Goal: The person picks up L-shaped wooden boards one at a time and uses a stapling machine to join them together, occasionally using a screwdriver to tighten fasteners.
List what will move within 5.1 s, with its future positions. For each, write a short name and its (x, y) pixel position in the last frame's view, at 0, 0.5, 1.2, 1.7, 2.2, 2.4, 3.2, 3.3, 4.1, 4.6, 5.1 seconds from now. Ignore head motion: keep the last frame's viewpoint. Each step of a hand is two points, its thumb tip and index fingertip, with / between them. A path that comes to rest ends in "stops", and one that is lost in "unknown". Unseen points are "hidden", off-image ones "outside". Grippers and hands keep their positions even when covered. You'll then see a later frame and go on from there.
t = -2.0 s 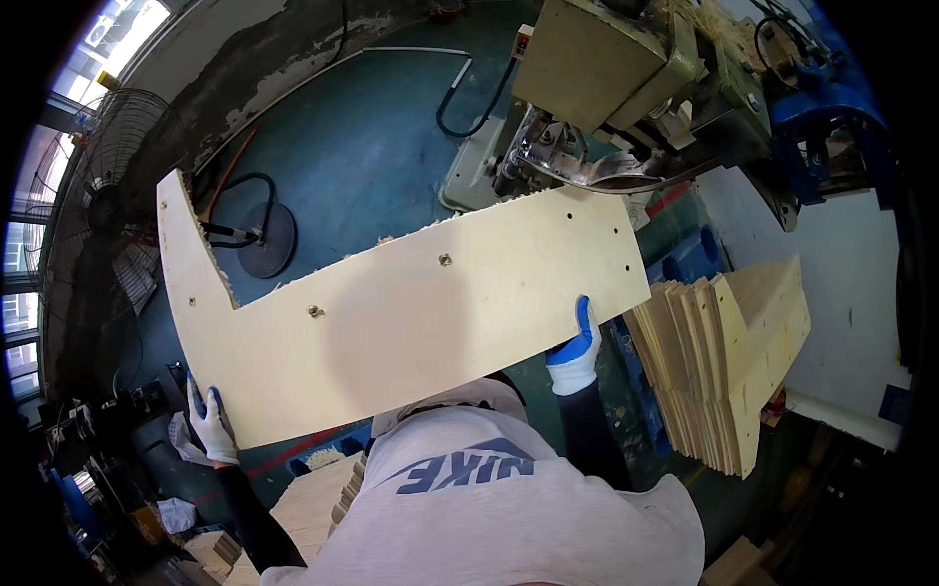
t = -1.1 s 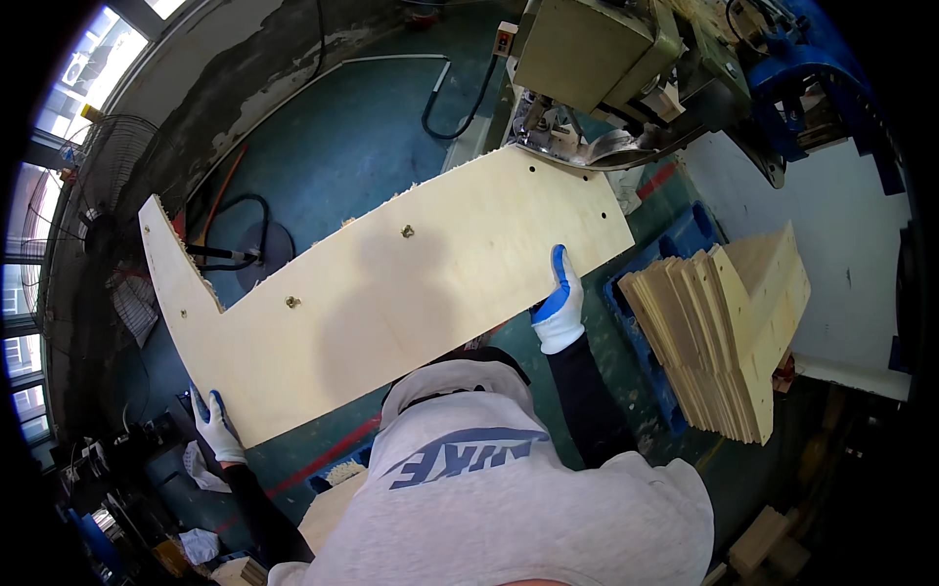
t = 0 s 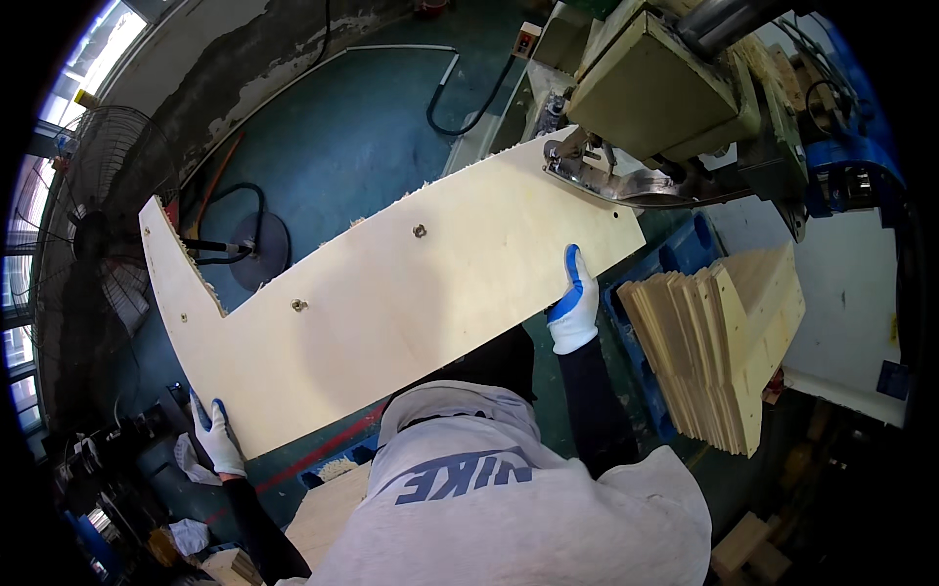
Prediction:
L-shaped plywood board with metal inserts: (370, 308) (372, 314) (358, 342) (359, 342) (363, 328) (365, 320) (370, 325) (372, 317) (361, 303) (355, 307) (353, 302)
left hand: (212, 399)/(194, 383) (220, 418)/(201, 402) (221, 466)/(205, 454) (225, 462)/(208, 451) (229, 441)/(213, 432) (226, 437)/(211, 427) (226, 441)/(210, 430) (224, 436)/(208, 425) (218, 429)/(205, 419) stops
right hand: (579, 249)/(564, 236) (586, 239)/(561, 228) (499, 273)/(510, 245) (519, 275)/(511, 261) (521, 277)/(522, 254) (532, 260)/(522, 249) (519, 276)/(531, 250) (521, 266)/(533, 243) (532, 229)/(522, 221) (518, 238)/(509, 228) (514, 235)/(511, 224)

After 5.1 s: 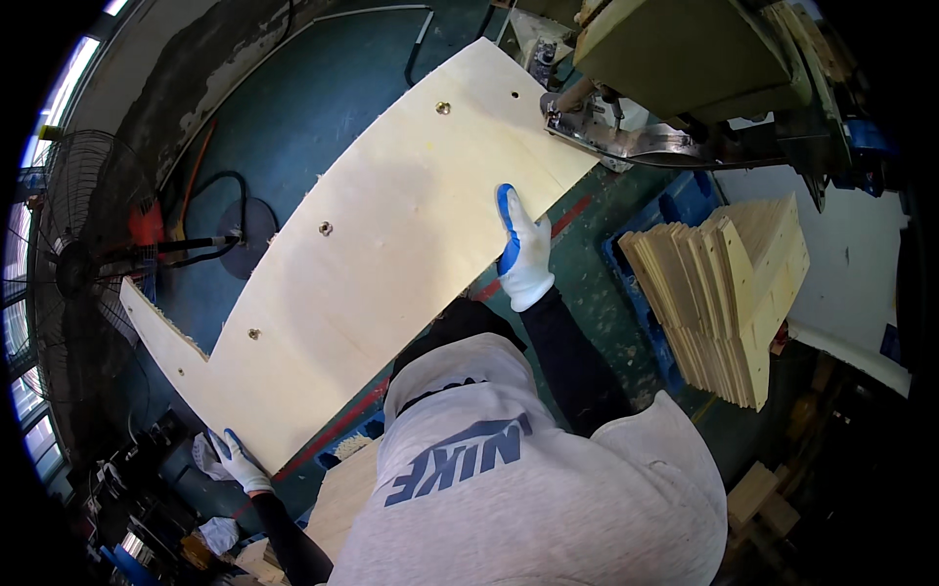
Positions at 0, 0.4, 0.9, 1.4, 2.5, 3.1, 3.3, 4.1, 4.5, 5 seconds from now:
L-shaped plywood board with metal inserts: (342, 286) (343, 284) (334, 283) (338, 276) (346, 312) (353, 317) (348, 317) (354, 305) (360, 309) (364, 311)
left hand: (224, 433)/(211, 426) (227, 432)/(215, 424) (223, 429)/(229, 424) (220, 437)/(224, 430) (237, 460)/(239, 453) (228, 448)/(228, 441) (227, 446)/(228, 438) (230, 433)/(232, 426) (231, 436)/(236, 430) (229, 437)/(236, 432)
right hand: (510, 197)/(505, 183) (512, 195)/(503, 184) (505, 193)/(491, 186) (503, 186)/(491, 176) (520, 200)/(506, 183) (534, 222)/(524, 207) (537, 226)/(527, 209) (553, 203)/(542, 191) (553, 208)/(539, 198) (558, 211)/(548, 200)

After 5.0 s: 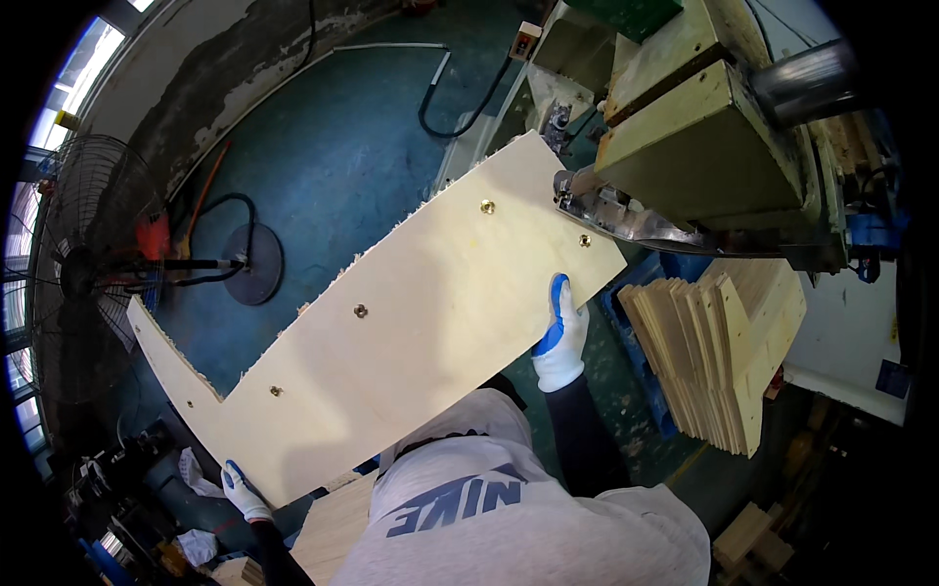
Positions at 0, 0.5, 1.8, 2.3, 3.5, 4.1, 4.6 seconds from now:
L-shaped plywood board with metal inserts: (374, 362) (369, 351) (387, 408) (488, 437) (318, 400) (247, 336) (204, 357)
small brass T-nut: hidden hidden (566, 253) (647, 292) (268, 308) (190, 280) (158, 291)
left hand: (228, 464)/(234, 460) (217, 458)/(223, 453) (223, 515)/(221, 506) (324, 547)/(335, 544) (215, 373)/(182, 322) (177, 341)/(167, 330) (155, 339)/(152, 333)
right hand: (568, 282)/(557, 269) (565, 276)/(554, 261) (574, 352)/(557, 335) (636, 335)/(606, 319) (393, 332)/(391, 289) outside outside

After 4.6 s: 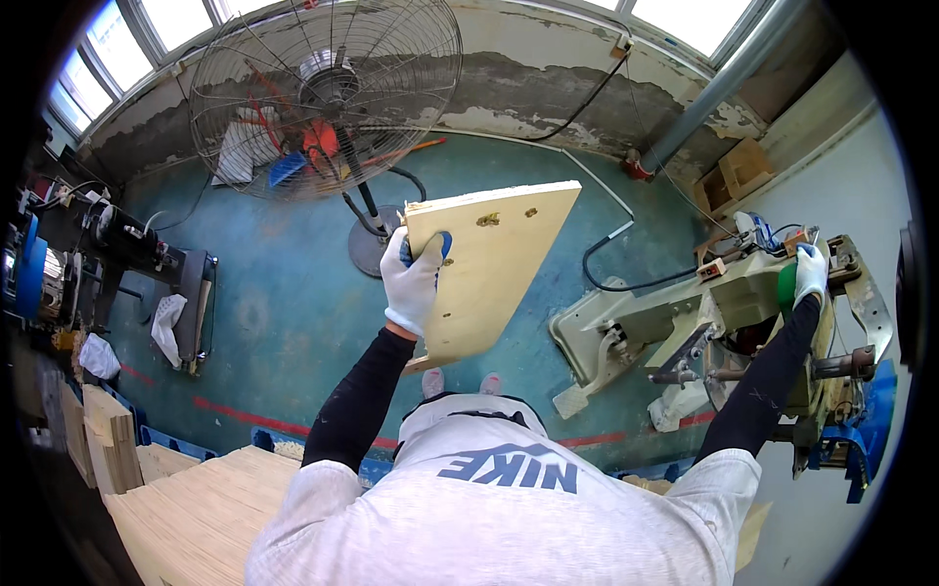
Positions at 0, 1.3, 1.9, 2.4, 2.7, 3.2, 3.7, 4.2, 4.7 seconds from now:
L-shaped plywood board with metal inserts: (472, 293) (477, 272) (477, 294) (463, 295) (463, 291) (479, 295) (479, 296) (523, 364) (597, 483)
blue and red handled screwdriver: hidden (505, 290) (585, 275) (596, 232) (538, 292) (702, 284) (807, 251) hidden hidden
small brass T-nut: (493, 218) (494, 216) (508, 246) (584, 151) hidden hidden hidden hidden hidden
left hand: (440, 236)/(436, 227) (453, 247)/(446, 236) (442, 247)/(434, 240) (429, 241)/(424, 234) (433, 228)/(429, 220) (433, 236)/(432, 222) (432, 247)/(430, 235) (478, 244)/(486, 234) (600, 494)/(603, 459)
right hand: (801, 247)/(800, 245) (502, 322)/(504, 281) (611, 289)/(583, 266) (594, 250)/(599, 216) (540, 320)/(542, 292) (679, 319)/(693, 286) (791, 249)/(797, 269) (568, 385)/(597, 339) (608, 468)/(614, 454)

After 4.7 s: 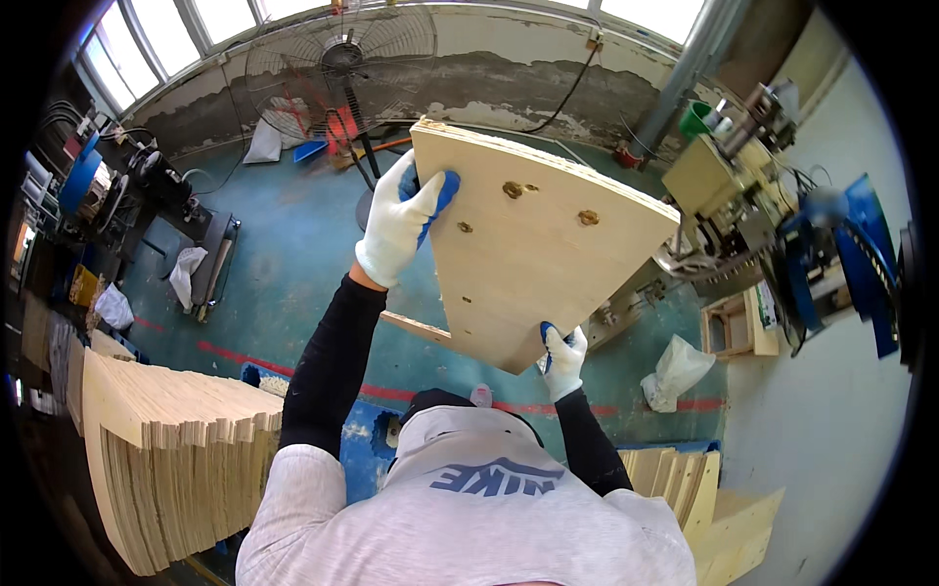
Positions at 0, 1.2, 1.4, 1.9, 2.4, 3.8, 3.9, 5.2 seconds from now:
L-shaped plywood board with metal inserts: (506, 286) (728, 542) (731, 541) (712, 517) (716, 520) hidden hidden hidden
L-shaped plywood board with drilled holes: (154, 396) (154, 396) (154, 396) (154, 396) (154, 396) (154, 396) (154, 396) (218, 346)
left hand: (443, 173)/(449, 156) (715, 534)/(715, 525) (729, 529)/(728, 522) (709, 507)/(721, 479) (711, 512)/(725, 488) (399, 565)/(400, 566) (398, 564)/(401, 564) (175, 467)/(176, 449)
right hand: (547, 327)/(551, 312) (700, 573)/(710, 567) (686, 571)/(696, 569) outside (681, 580)/outside (213, 443)/(197, 415) (180, 447)/(160, 414) (499, 424)/(476, 389)

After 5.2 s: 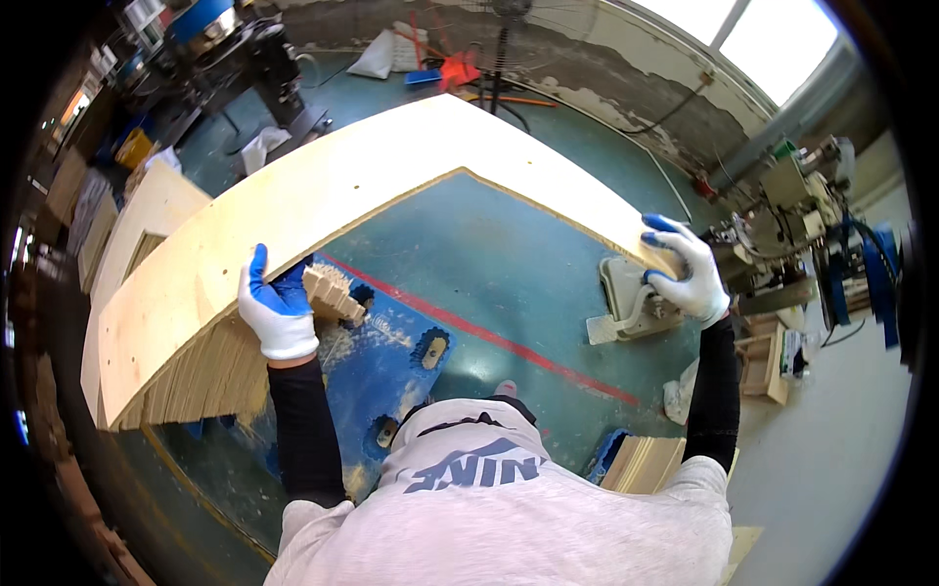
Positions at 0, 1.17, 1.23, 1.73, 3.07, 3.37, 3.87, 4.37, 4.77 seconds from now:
L-shaped plywood board with drilled holes: (337, 176) (609, 375) (601, 383) (621, 397) (692, 301) (663, 324) hidden hidden hidden
left hand: (258, 248)/(268, 232) (601, 322)/(604, 322) (590, 297)/(593, 294) (644, 288)/(659, 295) (651, 216)/(642, 217) (635, 218)/(630, 225) (549, 143)/(546, 148) (494, 91)/(486, 85) (497, 74)/(494, 73)
right hand: (654, 279)/(649, 242) (604, 441)/(604, 440) (595, 450)/(595, 448) (598, 491)/(595, 492) (692, 398)/(683, 392) (638, 430)/(637, 440) unknown

